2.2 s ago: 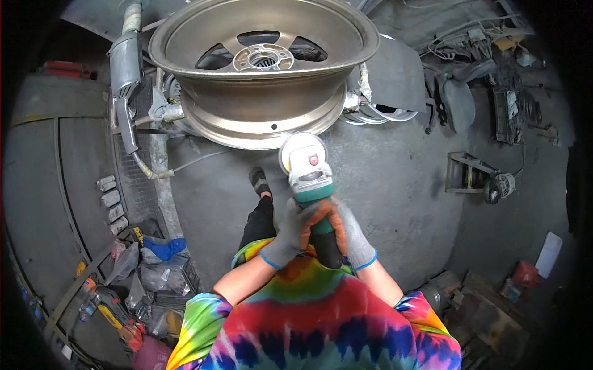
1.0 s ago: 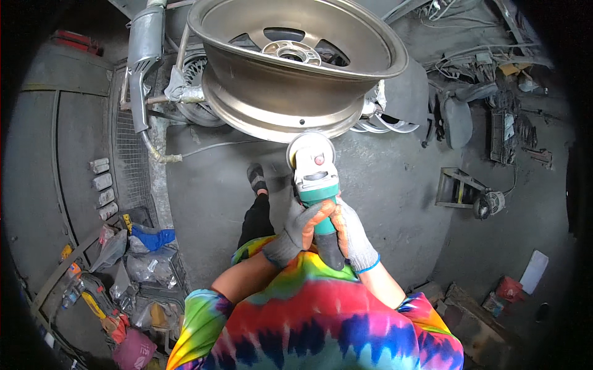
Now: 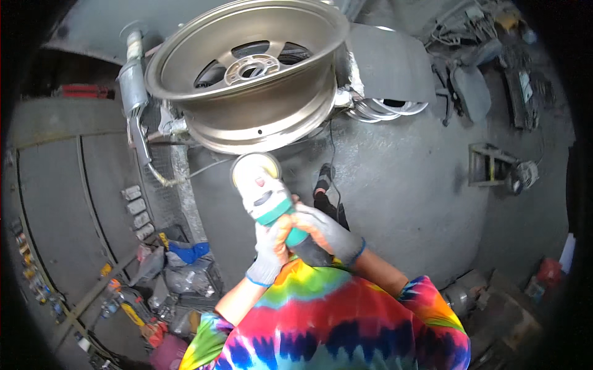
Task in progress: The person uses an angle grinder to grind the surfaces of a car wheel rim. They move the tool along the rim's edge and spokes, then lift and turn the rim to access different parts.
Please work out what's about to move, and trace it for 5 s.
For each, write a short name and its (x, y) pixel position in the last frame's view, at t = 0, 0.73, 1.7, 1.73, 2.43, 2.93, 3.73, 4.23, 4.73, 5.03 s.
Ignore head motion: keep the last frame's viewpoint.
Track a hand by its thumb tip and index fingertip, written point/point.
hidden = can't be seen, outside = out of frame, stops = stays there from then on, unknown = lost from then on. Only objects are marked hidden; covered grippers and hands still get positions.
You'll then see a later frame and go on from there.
green and silver angle grinder: (272, 205) (271, 199) (286, 196) (286, 195) (283, 195) (281, 195) (279, 195) (283, 194) (283, 194) (267, 204)
left hand: (285, 218)/(286, 202) (283, 209)/(282, 199) (296, 208)/(292, 196) (297, 208)/(292, 196) (293, 205)/(290, 198) (290, 207)/(290, 200) (293, 206)/(291, 199) (292, 205)/(292, 199) (294, 204)/(293, 202) (278, 219)/(277, 205)
right hand: (297, 227)/(287, 221) (288, 211)/(277, 215) (298, 214)/(285, 208) (300, 213)/(286, 207) (300, 212)/(283, 207) (299, 211)/(283, 213) (296, 212)/(282, 212) (300, 209)/(284, 213) (300, 209)/(284, 211) (287, 223)/(277, 224)

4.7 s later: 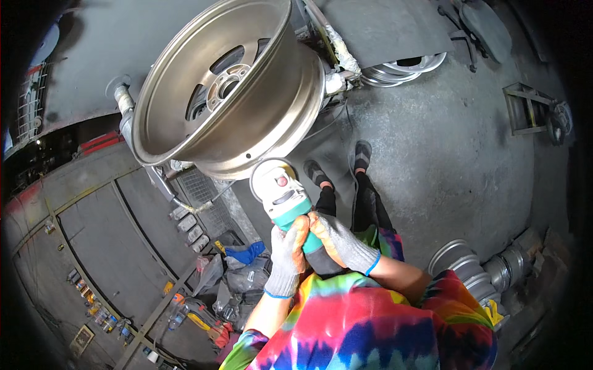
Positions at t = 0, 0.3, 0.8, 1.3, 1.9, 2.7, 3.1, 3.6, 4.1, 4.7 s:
green and silver angle grinder: (290, 209) (275, 224) (285, 223) (335, 189) (314, 190) (319, 187) (322, 185) (321, 187) (313, 194) (298, 200)
left hand: (300, 221)/(303, 214) (285, 239)/(289, 219) (306, 239)/(306, 211) (332, 196)/(349, 186) (330, 211)/(334, 183) (335, 208)/(336, 179) (336, 213)/(337, 176) (331, 220)/(333, 178) (320, 228)/(324, 187) (306, 235)/(317, 194)
right hand: (310, 221)/(298, 223) (295, 242)/(291, 240) (303, 259)/(310, 240) (334, 239)/(335, 201) (320, 231)/(320, 203) (324, 228)/(322, 198) (327, 224)/(328, 192) (328, 228)/(328, 190) (322, 232)/(324, 195) (305, 235)/(312, 204)

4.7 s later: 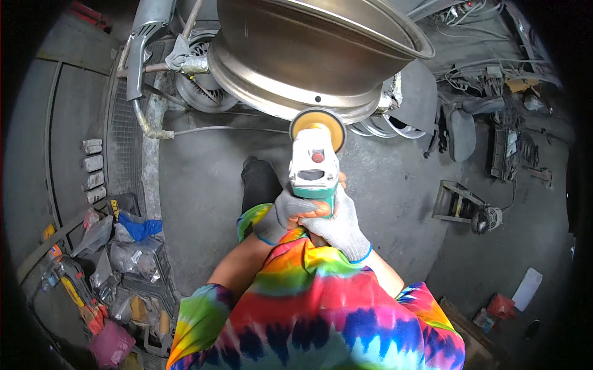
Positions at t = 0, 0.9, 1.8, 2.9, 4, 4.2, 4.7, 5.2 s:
green and silver angle grinder: (314, 176) (319, 177) (326, 174) (344, 188) (296, 181) (303, 183) (312, 183) (331, 185)
left hand: (322, 215)/(338, 178) (320, 214)/(340, 181) (345, 205)/(350, 175) (360, 214)/(356, 181) (318, 198)/(306, 181) (323, 202)/(311, 183) (329, 202)/(316, 184) (349, 207)/(338, 190)
right hand: (303, 218)/(316, 188) (302, 219)/(315, 190) (312, 215)/(323, 187) (343, 230)/(339, 195) (323, 189)/(299, 195) (327, 193)/(301, 196) (334, 196)/(314, 199) (348, 206)/(326, 212)

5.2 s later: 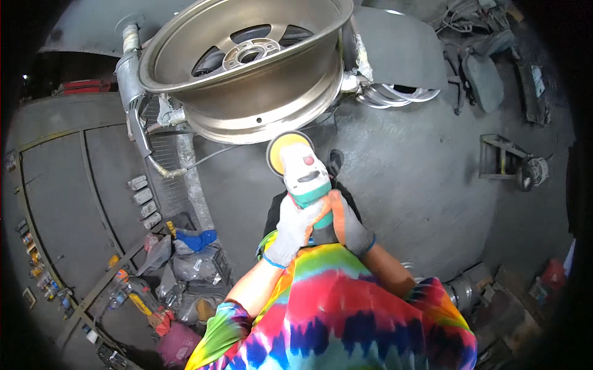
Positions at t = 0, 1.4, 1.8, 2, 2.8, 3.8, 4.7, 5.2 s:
green and silver angle grinder: (309, 184) (321, 189) (408, 184) (397, 198) (390, 195) (295, 184) (280, 189) (285, 191)
bronze six-spoke wheel rim: (251, 65) (251, 65) (249, 53) (251, 69) (254, 57) (250, 49) stops
left hand: (324, 202)/(318, 186) (312, 232)/(315, 216) (170, 10)/(175, 14) outside outside (295, 204)/(304, 196) (282, 199)/(291, 210) (281, 202)/(290, 204)
right hand: (328, 199)/(312, 207) (325, 235)/(323, 206) (399, 225)/(390, 201) (386, 234)/(381, 211) (371, 229)/(371, 200) (299, 217)/(298, 199) (281, 215)/(285, 189) (283, 214)/(288, 186)

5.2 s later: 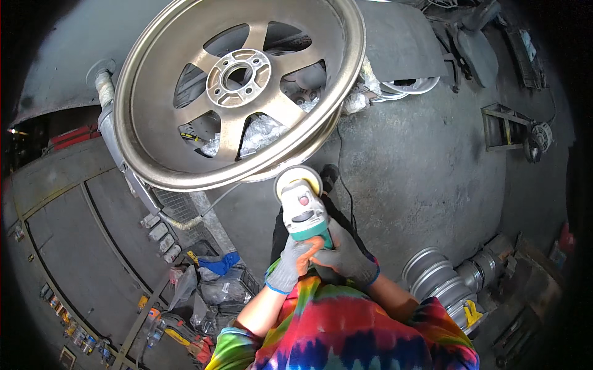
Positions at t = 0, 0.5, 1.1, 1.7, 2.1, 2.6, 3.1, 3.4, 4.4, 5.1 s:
left hand: (303, 229)/(312, 229) (305, 233)/(312, 232) (317, 238)/(311, 223) (315, 236)/(315, 224) (309, 242)/(305, 226) (321, 239)/(317, 224) (324, 246)/(326, 237) (306, 242)/(315, 238) (300, 245)/(308, 240) (300, 245)/(309, 239)
right hand: (312, 254)/(311, 224) (311, 253)/(311, 223) (316, 250)/(308, 226) (313, 249)/(307, 227) (310, 250)/(311, 234) (320, 253)/(319, 232) (324, 260)/(324, 234) (315, 256)/(318, 239) (308, 260)/(310, 230) (308, 256)/(312, 228)

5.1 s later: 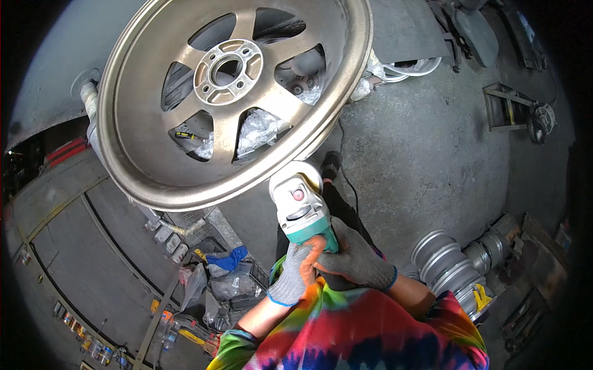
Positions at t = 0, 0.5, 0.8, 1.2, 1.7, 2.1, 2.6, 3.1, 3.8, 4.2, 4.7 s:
left hand: (308, 243)/(316, 236) (307, 244)/(315, 238) (307, 245)/(315, 238) (307, 243)/(315, 236) (309, 242)/(317, 235) (310, 241)/(317, 233) (308, 242)/(315, 234) (305, 243)/(313, 235) (316, 246)/(319, 238) (321, 255)/(323, 237) (313, 250)/(317, 238)

